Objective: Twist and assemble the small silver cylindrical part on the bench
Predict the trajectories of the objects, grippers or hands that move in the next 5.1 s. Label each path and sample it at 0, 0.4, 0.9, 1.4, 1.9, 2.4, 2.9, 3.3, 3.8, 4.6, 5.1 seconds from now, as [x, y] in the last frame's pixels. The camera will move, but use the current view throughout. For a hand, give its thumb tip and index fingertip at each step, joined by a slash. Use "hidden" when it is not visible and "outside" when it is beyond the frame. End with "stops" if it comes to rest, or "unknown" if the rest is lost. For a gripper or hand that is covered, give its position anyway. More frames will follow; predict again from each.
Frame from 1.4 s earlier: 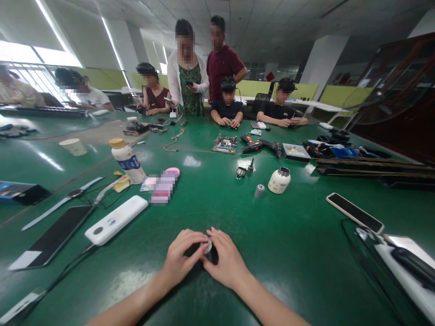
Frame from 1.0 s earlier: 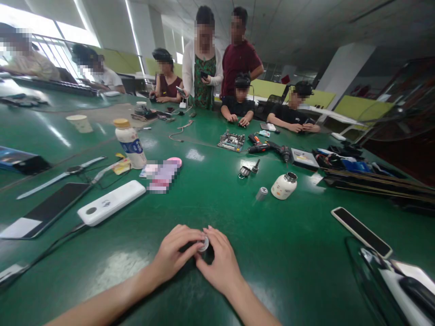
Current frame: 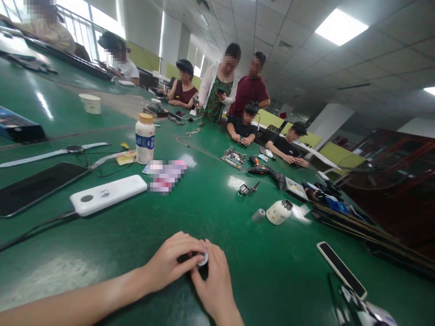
left hand: [201, 258]/[208, 254] [203, 252]/[209, 249] [203, 251]/[208, 246] [202, 252]/[209, 249] [203, 251]/[209, 248] [195, 236]/[200, 232] [193, 236]/[197, 233] [201, 246]/[205, 243] [203, 247]/[207, 246] stops

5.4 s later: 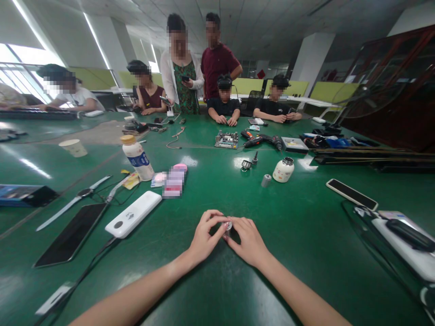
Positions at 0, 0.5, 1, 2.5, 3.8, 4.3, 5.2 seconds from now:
left hand: [226, 225]/[230, 221] [221, 217]/[224, 214] [218, 215]/[220, 211] [226, 223]/[230, 220] [224, 222]/[225, 219] [225, 225]/[230, 221] [220, 216]/[222, 215]

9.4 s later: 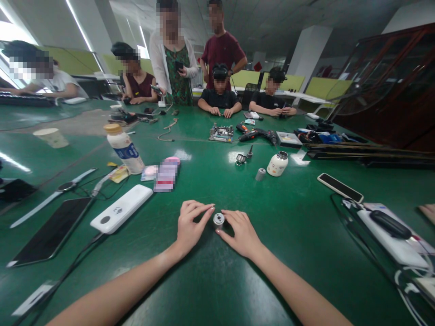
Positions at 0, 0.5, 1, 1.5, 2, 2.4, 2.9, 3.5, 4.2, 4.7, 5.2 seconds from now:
left hand: [212, 210]/[214, 207] [212, 214]/[214, 209] [216, 216]/[220, 213] [216, 219]/[223, 215] [219, 217]/[222, 217] [211, 211]/[211, 210] [216, 215]/[217, 212] [217, 219]/[224, 215] [214, 213]/[216, 210] [211, 210]/[213, 208] [217, 218]/[222, 214]

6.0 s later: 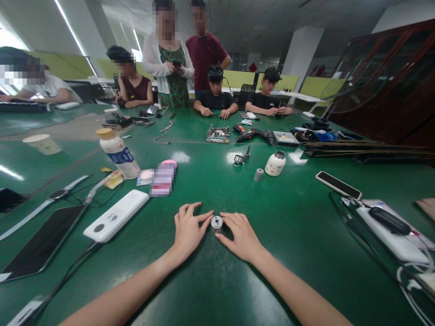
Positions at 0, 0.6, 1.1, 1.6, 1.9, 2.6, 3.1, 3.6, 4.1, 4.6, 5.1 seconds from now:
left hand: [209, 216]/[212, 213] [215, 221]/[220, 218] [215, 223]/[223, 216] [210, 216]/[213, 214] [211, 220]/[213, 215] [215, 221]/[217, 218] [215, 222]/[221, 218] [214, 220]/[217, 218] [210, 217]/[212, 214] [216, 221]/[219, 218] [215, 222]/[222, 218]

